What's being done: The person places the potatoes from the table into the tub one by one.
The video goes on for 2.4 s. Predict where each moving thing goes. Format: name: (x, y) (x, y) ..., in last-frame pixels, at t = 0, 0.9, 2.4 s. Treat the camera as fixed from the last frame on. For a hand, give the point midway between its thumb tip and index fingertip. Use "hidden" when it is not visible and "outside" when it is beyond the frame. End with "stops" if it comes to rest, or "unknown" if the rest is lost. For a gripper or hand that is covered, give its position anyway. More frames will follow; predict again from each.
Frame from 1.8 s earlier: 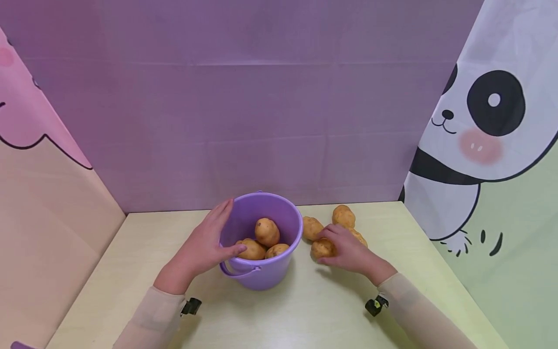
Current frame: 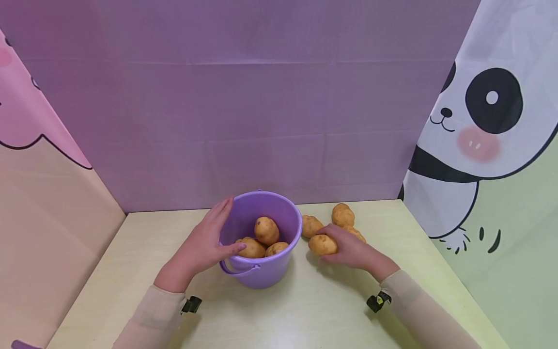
yellow-brown potato: (323, 245) (327, 221) (278, 214)
right hand: (309, 246) (310, 223) (263, 218)

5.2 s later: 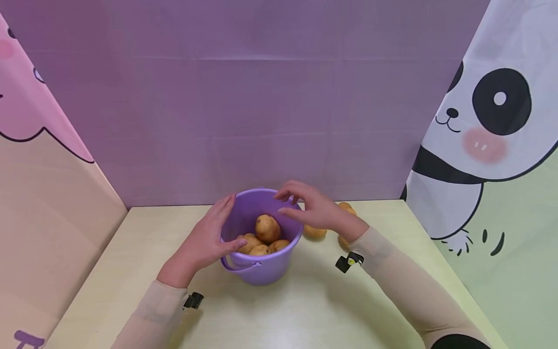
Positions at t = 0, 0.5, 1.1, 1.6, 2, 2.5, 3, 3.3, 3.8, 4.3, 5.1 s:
yellow-brown potato: hidden (352, 240) (352, 240) (352, 240) (352, 240) (351, 238) (348, 237) (349, 238) (349, 239) (347, 232) (336, 213)
right hand: (271, 206) (306, 204) (328, 213) (337, 220) (339, 226) (337, 228) (333, 234) (332, 234) (332, 236) (329, 230) (318, 212)

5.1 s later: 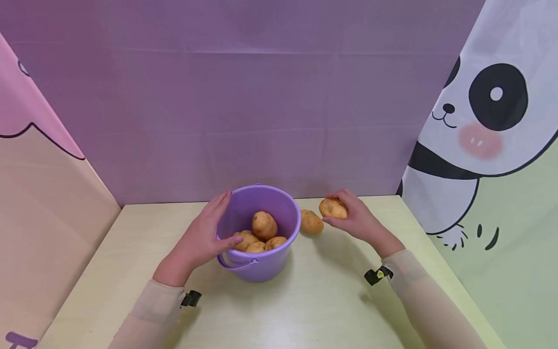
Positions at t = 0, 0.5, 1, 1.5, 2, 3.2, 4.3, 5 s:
yellow-brown potato: (333, 209) (322, 200) (307, 196) (285, 198) (267, 202) (248, 210) (235, 235) (235, 235)
right hand: (315, 209) (304, 200) (289, 196) (266, 199) (250, 204) (232, 213) (269, 193) (319, 188)

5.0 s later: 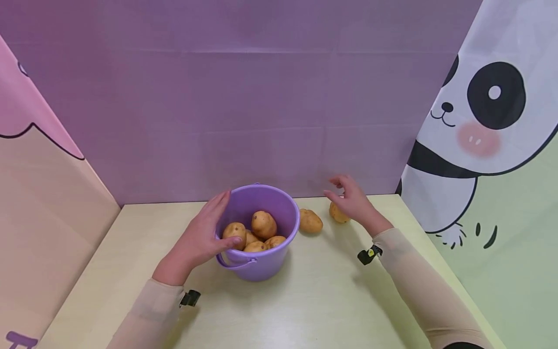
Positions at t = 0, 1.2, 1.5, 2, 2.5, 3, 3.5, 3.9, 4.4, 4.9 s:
yellow-brown potato: (339, 212) (339, 212) (337, 208) (338, 205) (338, 204) (333, 199) (323, 193) (314, 192) (305, 185) (295, 186)
right hand: (318, 187) (326, 197) (324, 199) (324, 203) (325, 202) (320, 196) (309, 191) (300, 189) (292, 183) (279, 183)

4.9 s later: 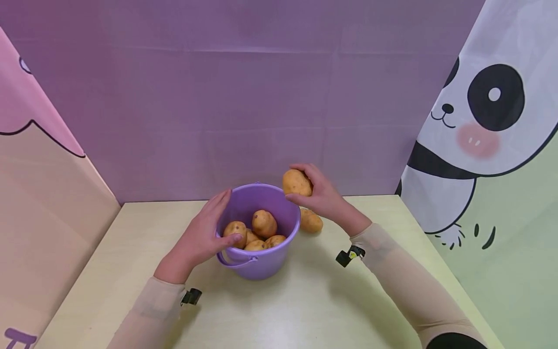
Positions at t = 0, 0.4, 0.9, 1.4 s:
yellow-brown potato: (297, 184) (287, 188) (278, 192) (270, 191)
right hand: (280, 183) (270, 186) (260, 191) (254, 191)

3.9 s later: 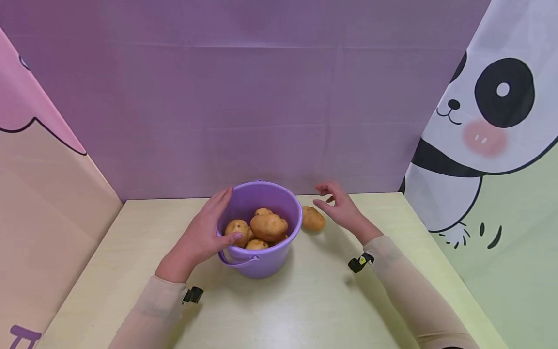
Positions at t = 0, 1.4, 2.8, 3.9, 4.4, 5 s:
yellow-brown potato: (313, 218) (310, 214) (311, 208) (318, 192) (315, 186) (309, 177)
right hand: (306, 195) (294, 211) (296, 207) (303, 192) (299, 184) (293, 177)

